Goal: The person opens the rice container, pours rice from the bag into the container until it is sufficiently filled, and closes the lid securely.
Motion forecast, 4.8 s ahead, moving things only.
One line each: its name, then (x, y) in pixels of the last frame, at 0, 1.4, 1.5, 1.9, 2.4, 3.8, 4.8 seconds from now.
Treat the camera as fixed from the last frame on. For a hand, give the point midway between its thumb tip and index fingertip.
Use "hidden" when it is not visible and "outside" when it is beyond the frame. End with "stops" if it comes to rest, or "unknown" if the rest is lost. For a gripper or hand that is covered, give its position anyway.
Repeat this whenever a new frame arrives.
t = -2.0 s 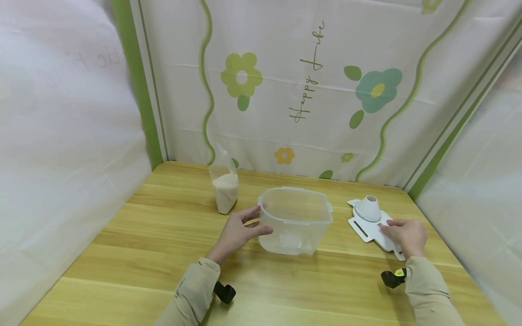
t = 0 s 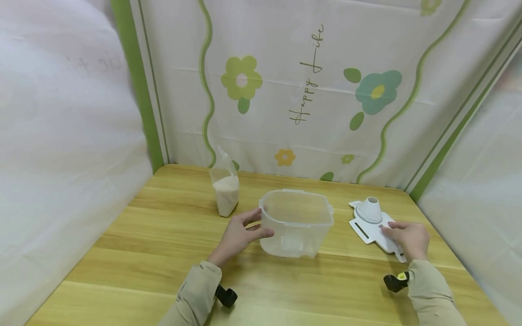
right hand: (389, 230) (334, 222) (330, 220) (321, 221) stops

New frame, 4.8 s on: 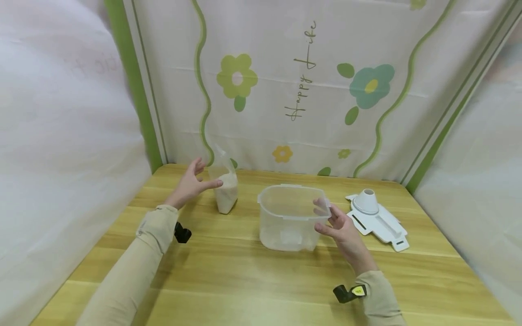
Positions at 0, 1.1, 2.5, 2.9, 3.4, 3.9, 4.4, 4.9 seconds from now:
left hand: (207, 168) (224, 180) (228, 192) (230, 195) stops

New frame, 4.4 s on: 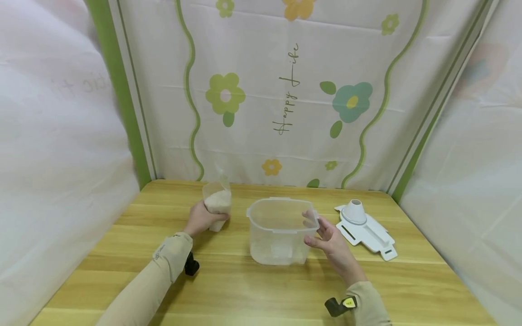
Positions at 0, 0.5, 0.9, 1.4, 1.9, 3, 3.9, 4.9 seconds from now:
clear plastic rice bag: (218, 200) (218, 198) (221, 192) (230, 191) (243, 190) (253, 192) (263, 199) (267, 202)
left hand: (221, 211) (222, 210) (222, 205) (228, 202) (231, 203) (234, 199) (238, 196) (241, 195)

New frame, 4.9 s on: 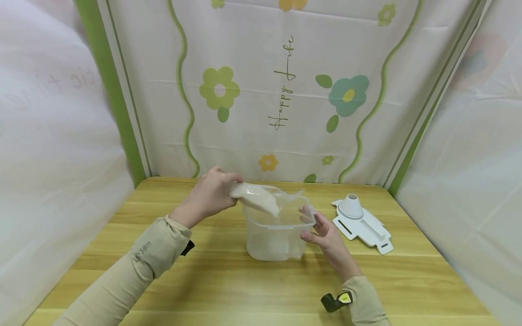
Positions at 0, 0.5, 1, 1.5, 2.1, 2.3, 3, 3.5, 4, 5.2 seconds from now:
clear plastic rice bag: (263, 199) (265, 202) (270, 206) (271, 206) (271, 206) (271, 206) (272, 206) (271, 206) (272, 206) (267, 206)
left hand: (236, 193) (241, 193) (245, 195) (245, 194) (244, 193) (245, 194) (245, 193) (244, 194) (248, 189) (255, 184)

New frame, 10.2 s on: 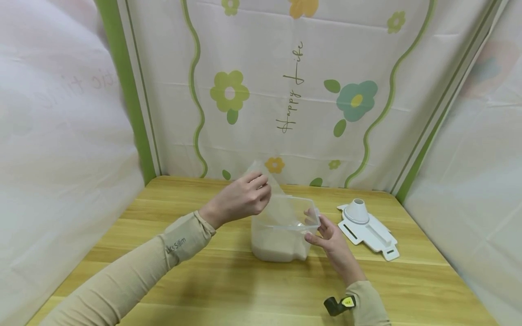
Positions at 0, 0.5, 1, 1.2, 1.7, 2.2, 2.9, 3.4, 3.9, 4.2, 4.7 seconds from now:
left hand: (263, 187) (264, 187) (265, 186) (264, 184) (267, 187) (265, 185) (260, 184) (263, 186) (261, 184) (259, 182) (256, 178)

